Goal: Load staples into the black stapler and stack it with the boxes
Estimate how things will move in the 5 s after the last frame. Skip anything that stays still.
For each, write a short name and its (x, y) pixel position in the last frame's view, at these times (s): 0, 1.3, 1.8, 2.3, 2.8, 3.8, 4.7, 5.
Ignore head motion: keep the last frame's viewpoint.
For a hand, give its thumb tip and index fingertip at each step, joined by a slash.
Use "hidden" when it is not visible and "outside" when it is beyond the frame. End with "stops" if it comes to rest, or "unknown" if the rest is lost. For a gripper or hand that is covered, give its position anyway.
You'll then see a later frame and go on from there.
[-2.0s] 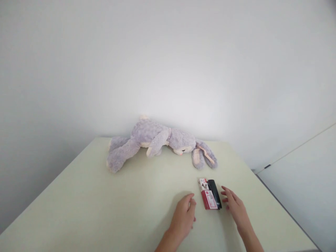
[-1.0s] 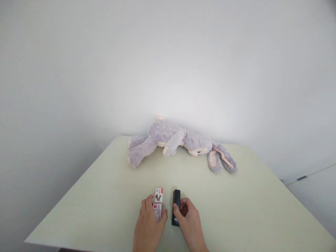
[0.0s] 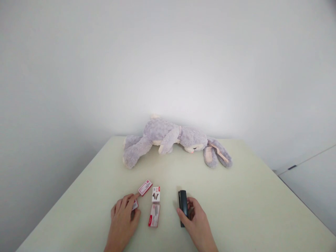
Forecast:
black stapler: (183, 207) (182, 202) (185, 202) (185, 202) (185, 209) (185, 209) (170, 204) (173, 202)
red and white staple box: (154, 215) (154, 215) (177, 222) (181, 220) (166, 225) (182, 227) (177, 225) (178, 226)
left hand: (135, 209)/(139, 196) (164, 235)/(168, 208) (167, 233)/(170, 218) (162, 230)/(168, 217) (161, 231)/(168, 212) (162, 226)/(164, 218) (171, 229)/(170, 215) (181, 238)/(179, 221)
right hand: (182, 208)/(184, 203) (198, 194)/(191, 189) (187, 218)/(185, 225) (187, 217)/(189, 220) (164, 210)/(164, 207) (189, 224)/(191, 231) (172, 211)/(171, 205) (177, 208)/(175, 202)

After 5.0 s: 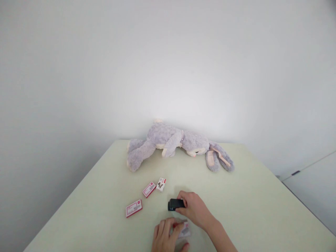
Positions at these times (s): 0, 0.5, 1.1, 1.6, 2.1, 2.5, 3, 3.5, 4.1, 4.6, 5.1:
black stapler: (177, 204) (181, 202) (183, 200) (184, 208) (149, 210) (129, 199) stops
small white box with black picture: (161, 184) (161, 184) (161, 184) (166, 196) (143, 198) (124, 190) stops
pink-bordered staple box: (149, 189) (149, 189) (152, 185) (158, 195) (136, 196) (118, 189) stops
red and white staple box: (182, 230) (137, 218) (154, 200) (165, 213) (138, 213) (130, 211) (119, 208) stops
left hand: (185, 242)/(183, 225) (137, 223)/(140, 214) (155, 199)/(154, 182) (166, 212)/(165, 196) (139, 214)/(140, 199) (119, 203)/(120, 190) (171, 212)/(172, 195) stops
right hand: (181, 211)/(179, 205) (185, 208)/(185, 203) (186, 205)/(186, 201) (181, 204)/(185, 209) (148, 211)/(149, 209) (129, 198)/(132, 197) (194, 215)/(193, 198) (191, 215)/(192, 198) unknown

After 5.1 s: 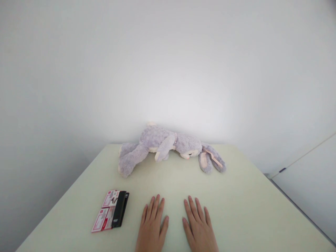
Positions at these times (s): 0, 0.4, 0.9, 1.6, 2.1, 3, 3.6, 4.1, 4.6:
black stapler: (120, 209) (120, 209) (120, 209) (120, 209) (120, 209) (120, 209) (120, 209) (120, 209) (157, 204)
right hand: (184, 220)/(186, 201) (185, 221)/(185, 202) (185, 221)/(185, 202) (185, 221)/(185, 202) (185, 221)/(185, 202) (185, 220)/(185, 202) (185, 221)/(186, 202) (121, 214)/(133, 190) (162, 211)/(149, 198)

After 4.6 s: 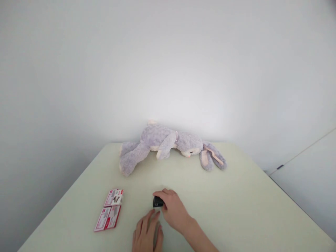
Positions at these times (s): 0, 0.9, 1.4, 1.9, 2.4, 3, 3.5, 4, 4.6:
black stapler: (160, 202) (181, 195) (181, 195) (181, 195) (181, 195) (181, 195) (181, 195) (187, 203) (188, 204)
red and white staple box: (112, 217) (112, 217) (176, 223) (178, 220) (174, 221) (187, 219) (183, 220) stops
left hand: (161, 226)/(162, 210) (138, 215)/(133, 205) (172, 230)/(176, 220) (178, 229)/(177, 217) (173, 229)/(173, 214) (170, 222)/(171, 214) (163, 208)/(163, 197) (173, 214)/(173, 205) (173, 214)/(173, 204)
right hand: (165, 209)/(153, 196) (213, 199)/(210, 194) (183, 219)/(182, 224) (184, 214)/(185, 224) (182, 218)/(179, 221) (197, 221)/(190, 211) (184, 226)/(179, 218) (179, 208)/(175, 207) (189, 212)/(189, 218)

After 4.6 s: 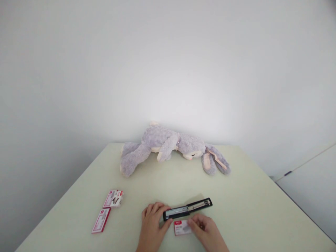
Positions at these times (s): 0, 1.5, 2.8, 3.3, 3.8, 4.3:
black stapler: (187, 209) (191, 210) (179, 214) stops
pink-bordered staple box: (109, 199) (109, 199) (109, 199) (109, 199) (109, 209) (110, 219)
pink-bordered staple box: (101, 220) (101, 220) (130, 223) (172, 220) stops
red and white staple box: (183, 227) (155, 224) (171, 220) hidden hidden hidden
left hand: (171, 219)/(172, 209) (148, 243)/(160, 212) (129, 231)/(129, 212) (170, 234)/(177, 210) (124, 192)/(128, 182) (108, 229)/(111, 209)
right hand: (189, 219)/(189, 224) (191, 211)/(190, 206) (180, 217)/(178, 209) stops

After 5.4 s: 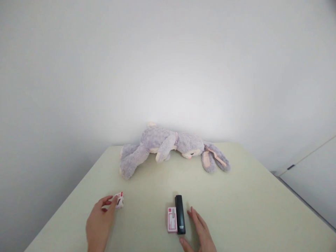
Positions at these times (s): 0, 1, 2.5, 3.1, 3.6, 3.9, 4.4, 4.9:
black stapler: (180, 214) (180, 214) (228, 193) stops
small white box with black picture: hidden (170, 202) (215, 183) stops
pink-bordered staple box: (172, 218) (172, 222) (224, 198) stops
right hand: (187, 236)/(192, 210) (180, 234)/(182, 209) unknown

